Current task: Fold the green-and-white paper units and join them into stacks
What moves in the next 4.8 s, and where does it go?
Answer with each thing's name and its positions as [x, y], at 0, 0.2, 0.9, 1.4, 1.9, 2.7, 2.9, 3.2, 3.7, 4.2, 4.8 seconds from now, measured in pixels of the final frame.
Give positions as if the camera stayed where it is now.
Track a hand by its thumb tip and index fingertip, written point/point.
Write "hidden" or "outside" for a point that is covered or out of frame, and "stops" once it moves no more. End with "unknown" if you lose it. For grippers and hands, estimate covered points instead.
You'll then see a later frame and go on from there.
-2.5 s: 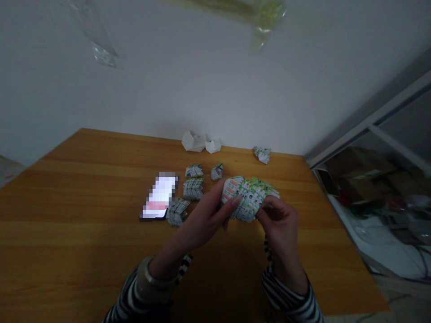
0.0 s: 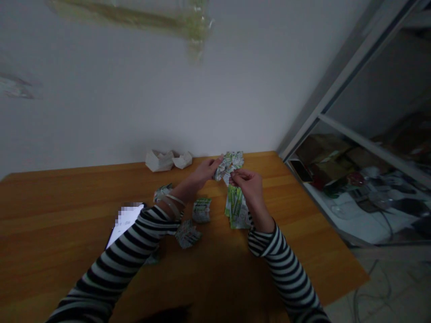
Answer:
green-and-white folded paper unit: [230, 173] [228, 176] [220, 167] [214, 184] stops
green-and-white folded paper stack: [236, 157] [236, 157] [236, 157] [234, 156] [232, 156] [218, 193] [210, 207] [208, 212] [210, 217] [211, 213] [209, 220]
green-and-white folded paper unit: hidden hidden hidden hidden hidden [181, 197] [178, 209] [178, 218] [184, 220] [186, 219] [184, 224]
left hand: [226, 156]/[224, 170] [230, 162]/[223, 170] [221, 169]/[213, 163] [214, 177]/[212, 173] [240, 159]/[234, 159] [194, 196]/[191, 196] [190, 211]/[184, 210] [186, 221]/[182, 218] [193, 225]/[183, 221] [199, 226]/[188, 217] [195, 225]/[183, 225]
right hand: [230, 173]/[232, 174] [229, 175]/[232, 176] [215, 173]/[216, 176] [238, 165]/[233, 149] [231, 168]/[232, 154] [222, 195]/[221, 194] [211, 211]/[212, 208] [209, 216]/[212, 214] [209, 223]/[211, 222] [216, 217]/[211, 218] [216, 225]/[209, 228]

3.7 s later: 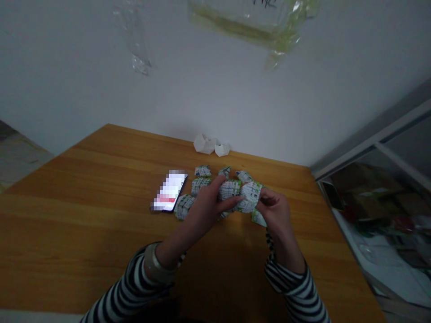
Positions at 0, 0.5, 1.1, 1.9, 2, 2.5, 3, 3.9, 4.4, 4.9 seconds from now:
green-and-white folded paper stack: [249, 196] [249, 194] [246, 199] [267, 188] [263, 191] [255, 190] [239, 208] [247, 204] [251, 205] [251, 204]
green-and-white folded paper unit: [230, 190] [231, 191] [229, 194] [222, 178] [221, 179] [220, 183] [218, 182] [230, 189] [235, 191] [234, 191]
left hand: [238, 196]/[228, 191] [241, 199]/[231, 190] [238, 197]/[227, 195] [215, 172]/[224, 174] [214, 170]/[225, 172] [217, 178]/[225, 174] [213, 176]/[214, 175] [229, 188]/[227, 180] [235, 193]/[231, 183] [233, 191]/[230, 185]
right hand: [248, 200]/[249, 201] [252, 199]/[249, 198] [251, 205]/[246, 205] [265, 192]/[267, 186] [261, 193]/[262, 189] [260, 188]/[254, 187] [235, 220]/[239, 204] [243, 210]/[243, 201] [245, 210]/[247, 198] [242, 209]/[247, 199]

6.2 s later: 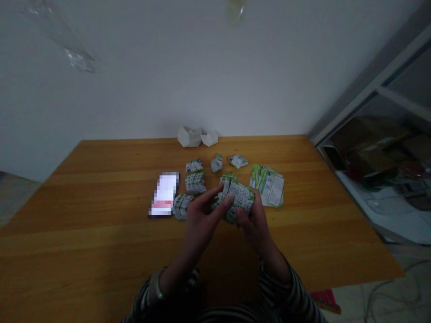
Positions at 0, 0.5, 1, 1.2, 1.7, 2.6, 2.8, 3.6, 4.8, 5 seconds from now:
green-and-white folded paper stack: [236, 197] [236, 223] [242, 216] [241, 216] [231, 233] [233, 212] [233, 214] hidden [226, 219] [226, 224]
green-and-white folded paper stack: [212, 205] [212, 205] [212, 205] [212, 205] [214, 207] [218, 215] [215, 218] [212, 222] [211, 221] [210, 227]
left hand: [231, 199]/[225, 185] [240, 215]/[240, 208] [246, 208]/[238, 194] [245, 220]/[240, 206] [229, 221]/[224, 199] [224, 221]/[218, 203] [222, 219]/[216, 202] [226, 222]/[220, 205] [223, 226]/[217, 207] [221, 234]/[216, 213]
right hand: [237, 208]/[240, 192] [243, 224]/[240, 224] [254, 213]/[245, 204] [252, 219]/[248, 207] [238, 233]/[232, 212] [233, 209]/[237, 203] [234, 210]/[236, 201] unknown

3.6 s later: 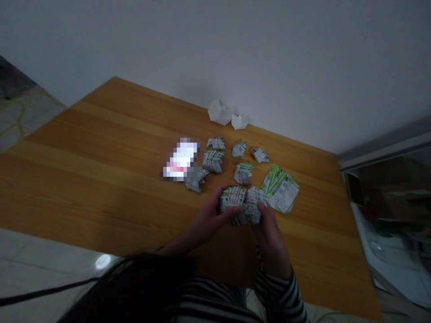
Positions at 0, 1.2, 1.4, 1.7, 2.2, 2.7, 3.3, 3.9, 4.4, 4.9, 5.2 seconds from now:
green-and-white folded paper stack: hidden [251, 205] [252, 211] [250, 214] [248, 213] [243, 216] stops
green-and-white folded paper stack: [196, 179] [196, 179] [196, 179] [196, 179] [196, 179] [199, 178] [211, 183] [226, 185] [231, 189] [233, 195] [236, 194]
green-and-white folded paper stack: [243, 173] [243, 173] [243, 173] [243, 173] [243, 173] [243, 173] [244, 176] [252, 191] [259, 197] stops
left hand: [243, 208]/[237, 190] [237, 210]/[234, 190] [235, 217]/[231, 195] [236, 221]/[233, 200] [232, 208]/[231, 186] [194, 180]/[196, 170] [219, 192]/[213, 172] [236, 200]/[227, 173] [243, 206]/[232, 177] [246, 212]/[235, 180] [246, 208]/[236, 179]

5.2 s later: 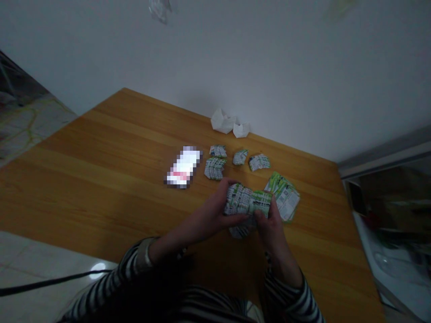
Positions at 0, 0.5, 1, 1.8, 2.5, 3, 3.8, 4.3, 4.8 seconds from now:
green-and-white folded paper unit: [259, 162] [259, 162] [259, 162] [259, 162] [259, 162] [259, 162] [262, 157] [264, 188] [269, 192]
green-and-white folded paper stack: [238, 202] [232, 196] [235, 203] [253, 186] [256, 196] [247, 193] [250, 193] stops
green-and-white folded paper stack: [260, 206] [254, 198] [254, 205] [264, 191] [269, 199] [257, 194] [261, 195] stops
green-and-white folded paper stack: [215, 169] [215, 169] [215, 169] [220, 173] [230, 189] [217, 179] [213, 169] [235, 180] [237, 184]
left hand: [247, 216]/[238, 186] [232, 189]/[229, 183] [233, 198]/[233, 195] [227, 175]/[217, 167] [242, 195]/[235, 185] [227, 178]/[216, 169] [225, 172]/[210, 160] [244, 179]/[229, 162] [249, 188]/[230, 162]
right hand: [252, 207]/[258, 193] [249, 190]/[248, 191] [246, 202]/[247, 199] [257, 187]/[262, 180] [261, 201]/[269, 185] [249, 191]/[254, 183] [258, 156]/[273, 149] [265, 185]/[271, 165] [260, 192]/[278, 169]

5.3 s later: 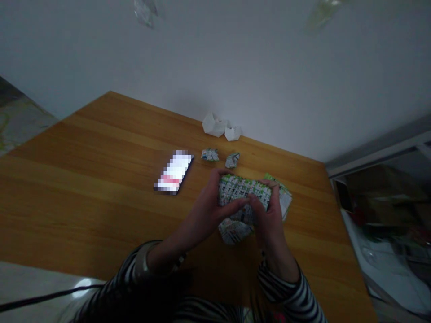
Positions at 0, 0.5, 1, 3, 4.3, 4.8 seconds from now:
green-and-white folded paper unit: [256, 197] [255, 197] [263, 172] hidden hidden [256, 173]
green-and-white folded paper stack: [234, 193] [234, 197] [253, 170] hidden hidden [247, 171]
green-and-white folded paper unit: [210, 155] [210, 155] [212, 152] [229, 166] [247, 159] [260, 133]
green-and-white folded paper unit: [232, 161] [232, 161] [232, 161] [254, 174] [258, 163] [266, 138]
left hand: [246, 200]/[233, 178] [244, 201]/[232, 182] [216, 153]/[213, 147] [239, 173]/[230, 156] [246, 158]/[242, 149] [251, 135]/[243, 128]
right hand: [249, 194]/[260, 184] [246, 194]/[254, 188] [261, 164]/[265, 157] [253, 176]/[256, 157] [245, 172]/[261, 146] [259, 139]/[261, 135]

